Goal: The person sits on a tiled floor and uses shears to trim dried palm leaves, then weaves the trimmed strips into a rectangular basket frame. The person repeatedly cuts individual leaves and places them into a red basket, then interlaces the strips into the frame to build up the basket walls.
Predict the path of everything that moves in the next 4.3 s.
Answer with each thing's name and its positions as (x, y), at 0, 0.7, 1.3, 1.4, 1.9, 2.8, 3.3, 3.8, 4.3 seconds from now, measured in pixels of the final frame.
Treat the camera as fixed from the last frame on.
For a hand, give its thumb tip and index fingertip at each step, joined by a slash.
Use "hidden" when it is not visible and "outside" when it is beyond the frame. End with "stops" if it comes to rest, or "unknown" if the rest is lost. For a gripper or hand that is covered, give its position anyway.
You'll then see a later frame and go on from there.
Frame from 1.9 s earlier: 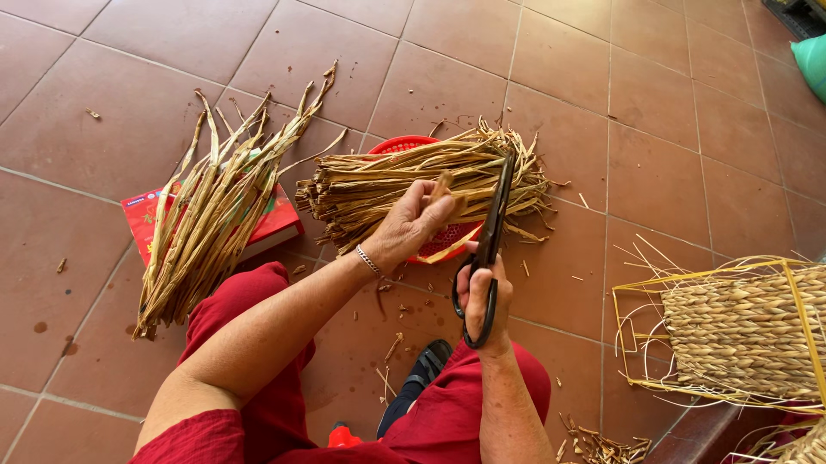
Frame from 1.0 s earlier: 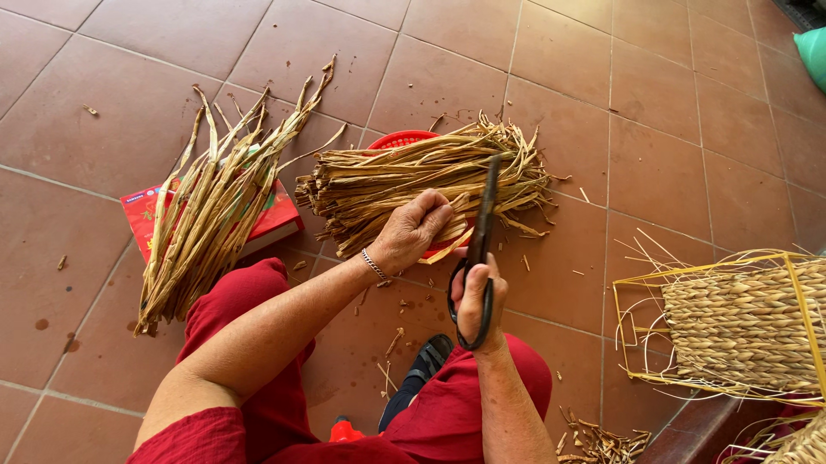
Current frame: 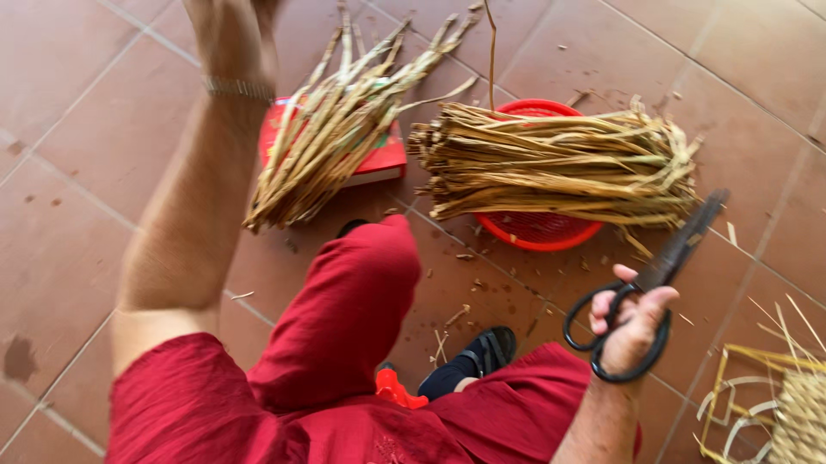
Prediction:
black metal shears: (649, 282) (586, 279) (575, 248) (583, 247) (602, 285) (607, 299) (611, 288) (602, 290) (597, 295)
dried palm leaf strip: (488, 13) (302, 153) hidden hidden hidden hidden hidden hidden hidden
dried palm leaf strip: hidden hidden hidden hidden (529, 103) (561, 209) (534, 236) (534, 236) (532, 224)
left hand: outside (245, 230)/(233, 233) (449, 143)/(448, 127) (448, 148)/(452, 128) (466, 74)/(462, 64) (597, 222)/(597, 218) (594, 230)/(587, 234) (593, 235)/(591, 235) (585, 211)/(585, 204)
right hand: (676, 296)/(619, 271) (604, 289)/(569, 275) (560, 264)/(578, 250) (568, 262)/(584, 247) (589, 303)/(599, 282) (604, 337)/(604, 278) (619, 324)/(592, 266) (607, 323)/(581, 273) (607, 337)/(581, 276)

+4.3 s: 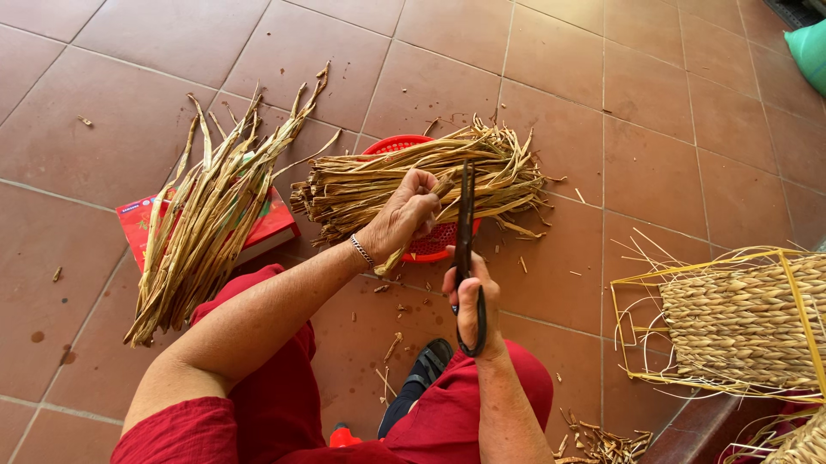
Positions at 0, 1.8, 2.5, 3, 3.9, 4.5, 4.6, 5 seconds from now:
black metal shears: (465, 254) (527, 236) (505, 237) (483, 204) (525, 232) (518, 231) (510, 230) (500, 238)
dried palm leaf strip: (416, 224) hidden (192, 197) hidden hidden hidden hidden hidden
dried palm leaf strip: hidden hidden hidden hidden (387, 96) (482, 201) (471, 211) (468, 217)
left hand: (436, 196)/(436, 191) outside (126, 315)/(95, 306) (302, 178)/(296, 170) (300, 27)/(285, 4) (483, 182)/(489, 174) (485, 185)/(489, 179) (477, 194)/(482, 196)
right hand: (477, 280)/(453, 246) (554, 239)/(504, 236) (528, 239)/(493, 243) (496, 207)/(470, 210) (529, 246)/(506, 236) (512, 254)/(515, 217) (500, 252)/(510, 216) (490, 255)/(498, 225)

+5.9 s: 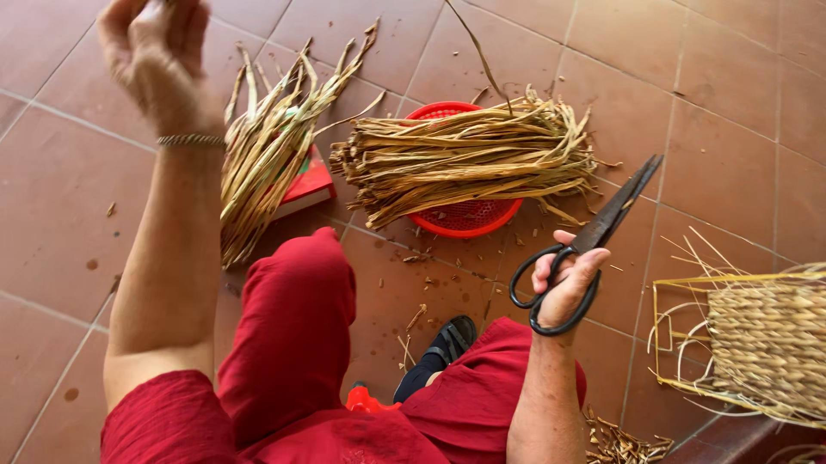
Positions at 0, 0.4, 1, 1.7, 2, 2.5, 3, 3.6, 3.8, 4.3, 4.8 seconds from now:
black metal shears: (585, 241) (573, 231) (550, 207) (525, 180) (538, 200) (545, 221) (489, 222) (504, 211) (505, 206) (504, 204) (521, 205)
dried palm leaf strip: (461, 21) (243, 142) hidden hidden hidden hidden hidden hidden hidden hidden hidden
dried palm leaf strip: hidden hidden hidden (435, 86) (452, 73) (461, 117) (475, 135) (490, 154) (488, 156) (493, 152) (482, 136)
left hand: (157, 5)/outside (174, 230)/(165, 226) (242, 166)/(244, 165) (365, 104)/(366, 94) (372, 54)/(374, 40) (442, 133)/(448, 107) (417, 154)/(423, 146) (491, 152)/(494, 149) (494, 151)/(497, 156) (493, 159)/(495, 164) (481, 141)/(485, 142)
right hand: (608, 257)/(559, 237) (601, 241)/(553, 231) (568, 218)/(532, 215) (529, 187)/(512, 186) (535, 214)/(518, 206) (530, 238)/(533, 225) (469, 237)/(493, 217) (488, 223)/(511, 197) (491, 221)/(509, 198) (494, 219)/(503, 199) (517, 215)/(505, 211)

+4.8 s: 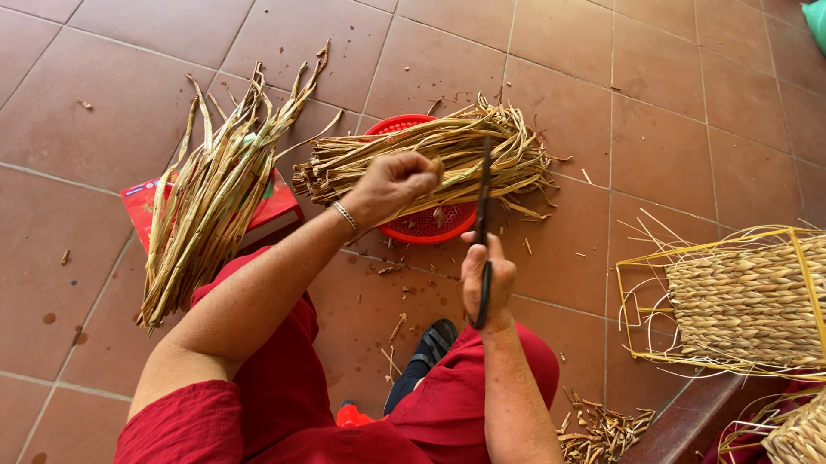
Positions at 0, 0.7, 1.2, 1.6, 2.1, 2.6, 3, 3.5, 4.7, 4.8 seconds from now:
black metal shears: (481, 232) (523, 218) (492, 211) (470, 199) (473, 196) (483, 215) (492, 218) (491, 219) (552, 221) (548, 217)
dried palm leaf strip: (436, 171) (158, 106) (196, 184) hidden hidden hidden hidden hidden hidden hidden
dried palm leaf strip: hidden hidden hidden hidden (396, 124) (439, 130) (480, 171) (472, 210) (480, 23) (172, 22)
left hand: (436, 177)/(440, 176) (105, 172)/(110, 160) (156, 288)/(135, 286) (288, 175)/(286, 174) (331, 148)/(330, 138) (415, 104)/(423, 98) (475, 168)/(478, 163) (475, 176)/(477, 174) outside (81, 64)/(85, 52)
right hand: (478, 243)/(467, 237) (539, 226)/(502, 221) (501, 216)/(480, 218) (468, 208)/(461, 206) (465, 205)/(466, 201) (466, 230)/(484, 202) (470, 235)/(500, 201) (476, 237)/(496, 218) (558, 233)/(526, 224) (555, 227)/(523, 220)

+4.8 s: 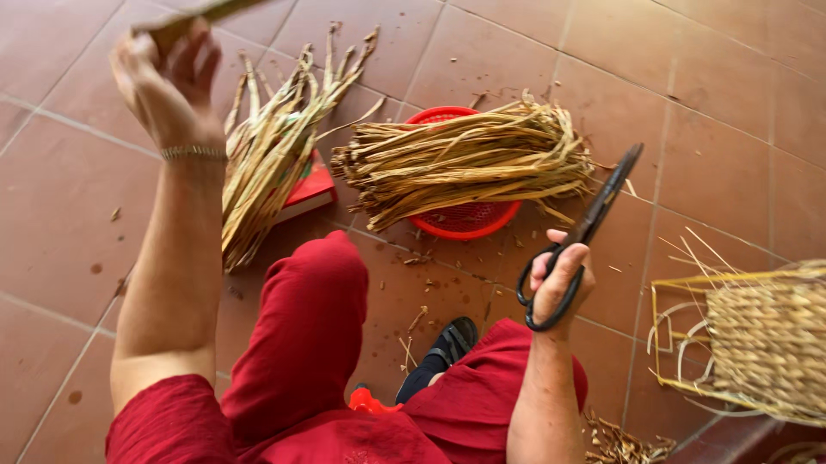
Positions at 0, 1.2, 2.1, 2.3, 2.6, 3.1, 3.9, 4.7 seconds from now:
black metal shears: (578, 237) (519, 191) (528, 196) (532, 197) (563, 207) (583, 205) (522, 212) (515, 218)
dried palm leaf strip: hidden hidden (455, 100) (497, 145) (521, 191) (526, 182) (511, 146) (512, 168)
left hand: (139, 42)/(144, 30) (302, 148)/(302, 149) (389, 117)/(393, 104) (444, 173)/(465, 155) (506, 199)/(529, 165) (518, 207)/(520, 188) (501, 149)/(505, 136) (504, 168)/(504, 168)
right hand: (584, 250)/(552, 237) (519, 196)/(510, 198) (507, 212)/(519, 196) (486, 213)/(526, 184) (508, 212)/(557, 191) (521, 203)/(560, 188) (509, 220)/(528, 191) (500, 228)/(520, 210)

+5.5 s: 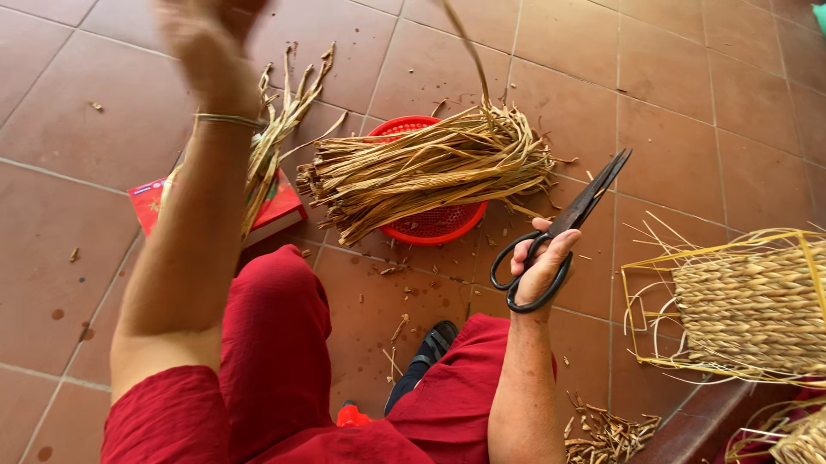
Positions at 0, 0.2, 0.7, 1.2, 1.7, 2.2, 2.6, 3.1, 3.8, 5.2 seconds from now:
black metal shears: (560, 228) (554, 225) (545, 219) (530, 215) (495, 180) (493, 192) (476, 211) (479, 212) (532, 217) (526, 206)
dried palm leaf strip: (458, 28) (64, 34) (207, 177) hidden hidden hidden hidden hidden hidden hidden
dried palm leaf strip: hidden hidden hidden hidden hidden (391, 104) (423, 117) (463, 165) (436, 159) (201, 162)
left hand: outside (3, 92)/(20, 66) (140, 281)/(135, 273) (193, 226)/(195, 221) (319, 139)/(312, 135) (317, 102)/(310, 100) (396, 100)/(396, 80) (457, 173)/(466, 167) (412, 136)/(420, 132) (175, 230)/(174, 227)
right hand: (579, 235)/(536, 224) (572, 231)/(529, 221) (569, 222)/(531, 221) (550, 219)/(515, 217) (501, 183)/(485, 188) (495, 198)/(481, 196) (460, 224)/(477, 192) (455, 233)/(488, 194) (530, 227)/(505, 222) (542, 208)/(516, 208)

